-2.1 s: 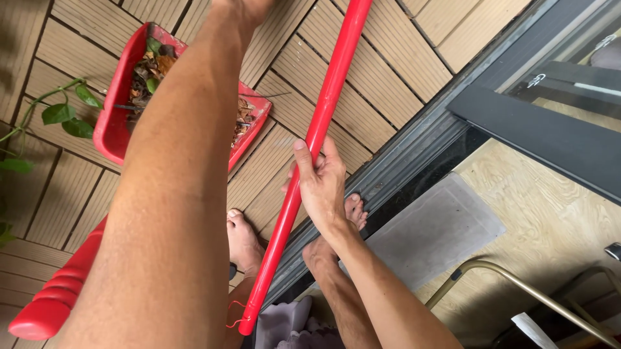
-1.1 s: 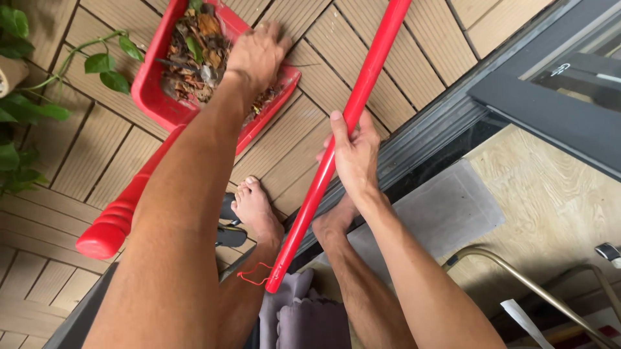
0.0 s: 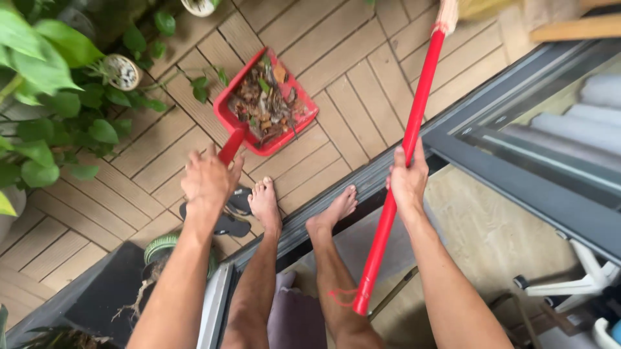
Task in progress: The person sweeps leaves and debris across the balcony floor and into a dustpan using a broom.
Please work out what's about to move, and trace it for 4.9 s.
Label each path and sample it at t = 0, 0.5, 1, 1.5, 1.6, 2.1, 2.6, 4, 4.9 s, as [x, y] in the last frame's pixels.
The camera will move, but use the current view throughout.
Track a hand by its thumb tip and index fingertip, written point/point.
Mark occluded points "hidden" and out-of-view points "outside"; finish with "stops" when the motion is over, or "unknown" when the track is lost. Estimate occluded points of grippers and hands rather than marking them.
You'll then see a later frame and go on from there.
straw broom with red handle: [422, 97] [381, 155] [391, 182] [458, 163] [451, 167] [428, 167] [325, 216] [405, 148] [466, 204]
red long-handled dustpan: [264, 105] [252, 102] [252, 94] [271, 76] [285, 54] [262, 86] [171, 120] [236, 99] [275, 109]
left hand: [245, 153]/[214, 143] [227, 154]/[216, 159] [218, 167]/[209, 165] [221, 211]/[210, 196] [229, 203]/[216, 186] [189, 215]/[179, 198] [129, 245]/[121, 235] [186, 181]/[173, 171] [227, 170]/[212, 159]
right hand: [400, 148]/[425, 135] [392, 248]/[401, 220] [467, 345]/[470, 316] [504, 303]/[513, 285] [497, 306]/[504, 287] [476, 307]/[483, 285] [416, 314]/[422, 279] [388, 258]/[412, 213] outside/[438, 348]

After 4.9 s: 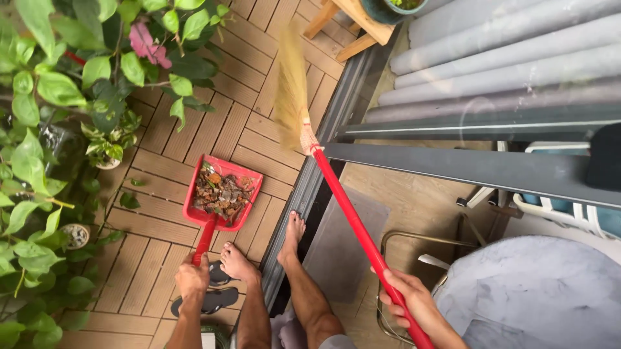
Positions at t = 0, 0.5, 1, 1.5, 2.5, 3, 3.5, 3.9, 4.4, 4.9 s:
straw broom with red handle: [332, 182] [375, 154] [376, 107] [369, 135] [359, 162] [311, 209] [326, 230] [347, 228] [344, 228] [340, 185]
red long-handled dustpan: [222, 195] [230, 180] [236, 185] [251, 181] [243, 181] [229, 184] [242, 203] [246, 211] stops
left hand: [206, 254]/[193, 254] [208, 234]/[196, 232] [211, 235]/[198, 233] [229, 227]/[216, 225] [223, 222]/[211, 220] [214, 222]/[204, 223] [225, 237]/[214, 239] [229, 242]/[221, 247] [235, 245]/[223, 246] [286, 226]/[280, 228]
right hand: [385, 270]/[372, 270] [368, 225]/[365, 227] [365, 126]/[361, 128] [357, 185]/[351, 187] [356, 206]/[352, 211] [377, 332]/[370, 316] [391, 337]/[383, 323] outside/[419, 346] outside [413, 302]/[410, 283]

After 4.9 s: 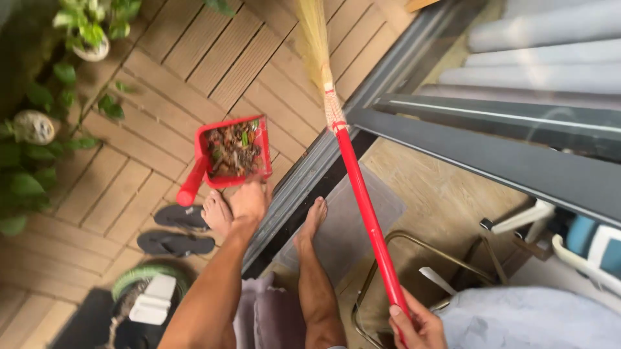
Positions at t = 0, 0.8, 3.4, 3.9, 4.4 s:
straw broom with red handle: [346, 150] [319, 140] [326, 147] [278, 255] [321, 294]
red long-handled dustpan: [231, 153] [231, 153] [169, 178] [186, 209] [220, 241]
left hand: [269, 180]/[261, 180] [307, 151]/[306, 152] [173, 264]/[174, 261] [222, 280]/[221, 278] [284, 293]/[287, 286]
right hand: [389, 307]/[392, 283] [323, 211]/[334, 198] [430, 230]/[419, 200] [315, 257]/[298, 251] [344, 291]/[348, 289]

